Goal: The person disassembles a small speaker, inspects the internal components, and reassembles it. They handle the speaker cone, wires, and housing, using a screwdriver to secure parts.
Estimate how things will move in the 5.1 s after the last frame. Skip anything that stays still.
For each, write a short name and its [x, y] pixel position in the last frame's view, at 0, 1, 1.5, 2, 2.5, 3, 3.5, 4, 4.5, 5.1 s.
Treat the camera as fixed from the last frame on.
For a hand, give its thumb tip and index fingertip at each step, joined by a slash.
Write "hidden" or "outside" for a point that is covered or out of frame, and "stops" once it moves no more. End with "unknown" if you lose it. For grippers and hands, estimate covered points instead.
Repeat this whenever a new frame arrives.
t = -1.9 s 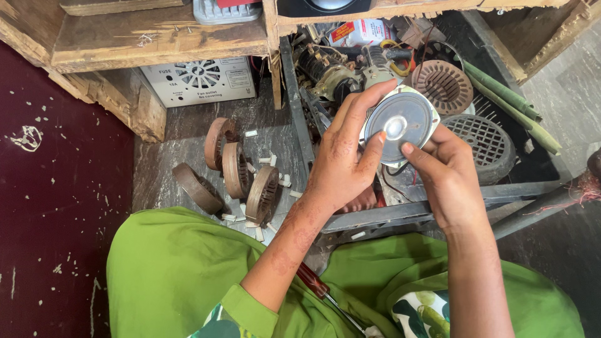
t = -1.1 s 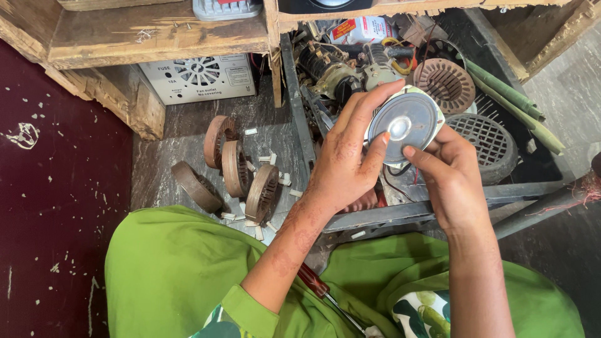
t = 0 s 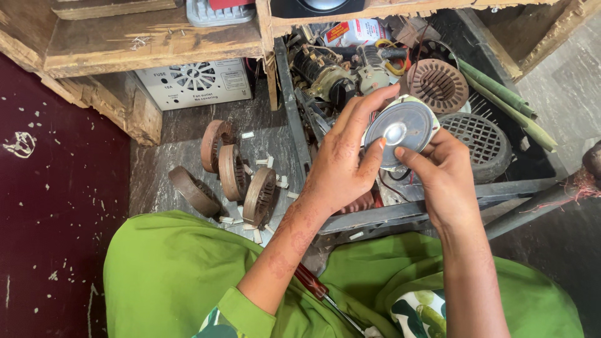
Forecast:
small round speaker with wires: [400, 132] [397, 137] [397, 138] [399, 138] [399, 140] [395, 141] [389, 149] [383, 150] [384, 149] [373, 151]
left hand: [381, 142]/[389, 92] [380, 137]/[393, 94] [380, 139]/[393, 95] [382, 139]/[394, 95] [384, 141]/[396, 99] [379, 133]/[390, 101] [381, 132]/[389, 108] [375, 128]/[376, 108] [379, 128]/[381, 110] [356, 136]/[354, 118]
right hand: [398, 152]/[401, 129] [415, 138]/[400, 130] [415, 139]/[401, 132] [416, 142]/[404, 128] [416, 145]/[406, 135] [409, 136]/[400, 130] [404, 136]/[395, 137] [398, 139]/[391, 139] [403, 132]/[389, 136] [387, 141]/[387, 137]

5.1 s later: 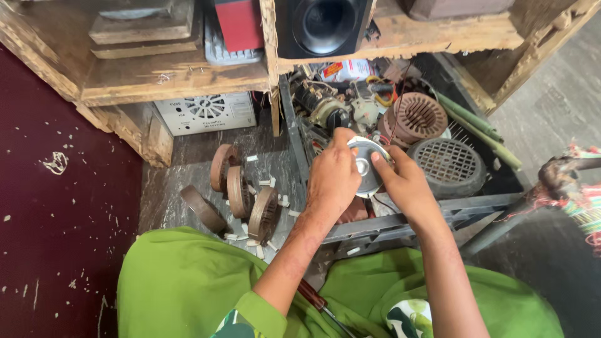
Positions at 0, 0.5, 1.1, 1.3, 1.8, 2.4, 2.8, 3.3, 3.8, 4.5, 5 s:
small round speaker with wires: [364, 166] [366, 154] [396, 154] [378, 147] [399, 139] [400, 140] [392, 141] [416, 108] [405, 118] [395, 127] [405, 119]
gray plastic speaker housing panel with grille: [316, 146] [316, 146] [316, 146] [316, 146] [316, 146] [327, 124] [351, 90] [368, 101] [375, 120] [369, 123] [363, 117]
left hand: [350, 154]/[348, 139] [375, 172]/[354, 120] [394, 170]/[375, 156] [375, 149]/[369, 172] [340, 160]/[317, 112] [322, 130]/[297, 95] [326, 106]/[349, 95] [339, 123]/[336, 98] [357, 134]/[358, 94] [352, 132]/[353, 103] [352, 107]/[364, 112]
right hand: [375, 158]/[375, 155] [386, 160]/[378, 156] [429, 136]/[392, 150] [382, 162]/[382, 141] [401, 144]/[407, 128] [426, 136]/[411, 136] [410, 140]/[421, 138] [452, 102]/[432, 98] [439, 104]/[420, 98] [422, 112]/[410, 107] [433, 112]/[415, 94]

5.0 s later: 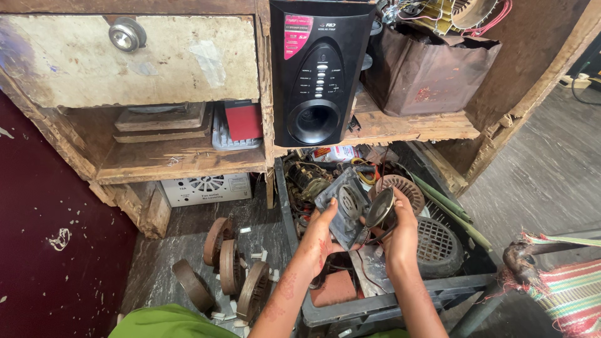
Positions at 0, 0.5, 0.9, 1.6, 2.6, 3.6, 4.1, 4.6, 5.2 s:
small round speaker with wires: [380, 208] [375, 207] [367, 214] [351, 226] [341, 217] [342, 218] stops
gray plastic speaker housing panel with grille: [345, 207] [347, 212] [349, 219] [346, 233] [339, 224] stops
left hand: [334, 199]/[345, 201] [332, 204]/[342, 206] [340, 210]/[345, 196] [333, 209]/[346, 211] [328, 230]/[330, 204] [337, 226]/[331, 207] [335, 225]/[331, 208] [329, 212]/[335, 206] [331, 213]/[335, 208]
right hand: [402, 204]/[387, 188] [386, 204]/[382, 191] [372, 206]/[379, 194] [351, 216]/[356, 210] [347, 223]/[353, 203] [347, 224]/[351, 203] [344, 226]/[349, 204] [344, 224]/[352, 204] [343, 223]/[354, 206]

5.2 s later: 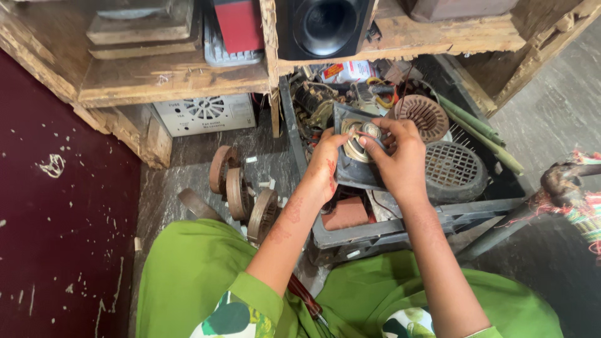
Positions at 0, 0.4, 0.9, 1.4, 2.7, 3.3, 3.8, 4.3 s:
small round speaker with wires: [362, 141] [365, 143] [366, 136] [372, 127] [359, 103] [361, 103] [362, 102] [361, 98]
gray plastic speaker housing panel with grille: [361, 147] [364, 148] [365, 144] [369, 135] [358, 108] [360, 109] [361, 108] [361, 104]
left hand: [346, 132]/[351, 128] [349, 131]/[351, 126] [355, 121]/[359, 115] [355, 112]/[361, 107] [342, 82]/[355, 81] [341, 86]/[353, 86] [340, 85]/[353, 87] [336, 85]/[343, 87]
right hand: [362, 142]/[375, 122] [364, 142]/[377, 123] [367, 134]/[382, 117] [372, 129]/[384, 103] [366, 110]/[376, 86] [368, 110]/[379, 84] [367, 105]/[382, 86] [366, 101]/[380, 78]

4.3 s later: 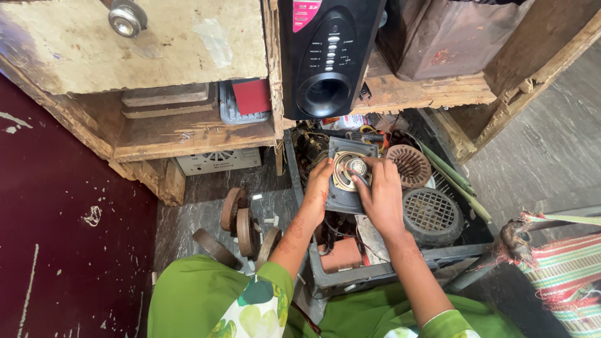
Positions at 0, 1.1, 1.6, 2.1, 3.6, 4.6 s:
small round speaker with wires: [351, 171] [347, 178] [336, 178] [320, 178] [354, 183] [349, 184]
gray plastic speaker housing panel with grille: [351, 176] [346, 183] [333, 175] [317, 170] [351, 185] [349, 185]
left hand: [331, 159]/[338, 156] [342, 170]/[343, 164] [321, 164]/[322, 160] [311, 165]/[313, 162] [346, 177]/[346, 166] [342, 169]/[346, 163]
right hand: [355, 178]/[365, 162] [346, 181]/[353, 153] [202, 137]/[202, 129] [198, 135]/[197, 131] [365, 165]/[364, 158] [351, 169]/[347, 163]

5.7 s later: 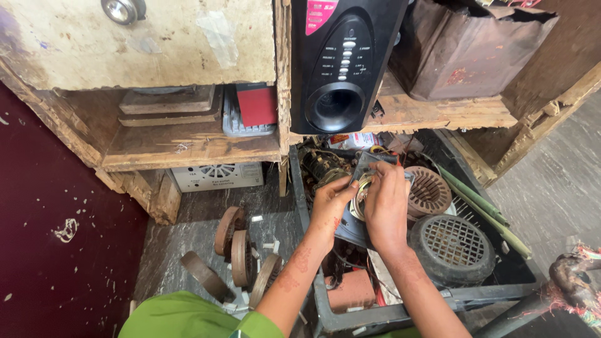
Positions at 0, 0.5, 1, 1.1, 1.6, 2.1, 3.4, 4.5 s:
small round speaker with wires: [364, 199] [365, 199] [365, 203] [366, 201] [370, 203] [369, 204] [370, 207] [355, 207]
left hand: [357, 185]/[361, 177] [360, 189]/[362, 179] [357, 187]/[357, 178] [357, 187]/[357, 179] [358, 190]/[357, 180] [357, 189]/[357, 179] [357, 189]/[356, 176] [349, 189]/[348, 176]
right hand: [375, 180]/[375, 164] [376, 180]/[379, 168] [371, 179]/[372, 175] [375, 178]/[376, 173] [379, 179]/[381, 171] [377, 183]/[384, 167] [370, 184]/[379, 161] [358, 182]/[369, 169]

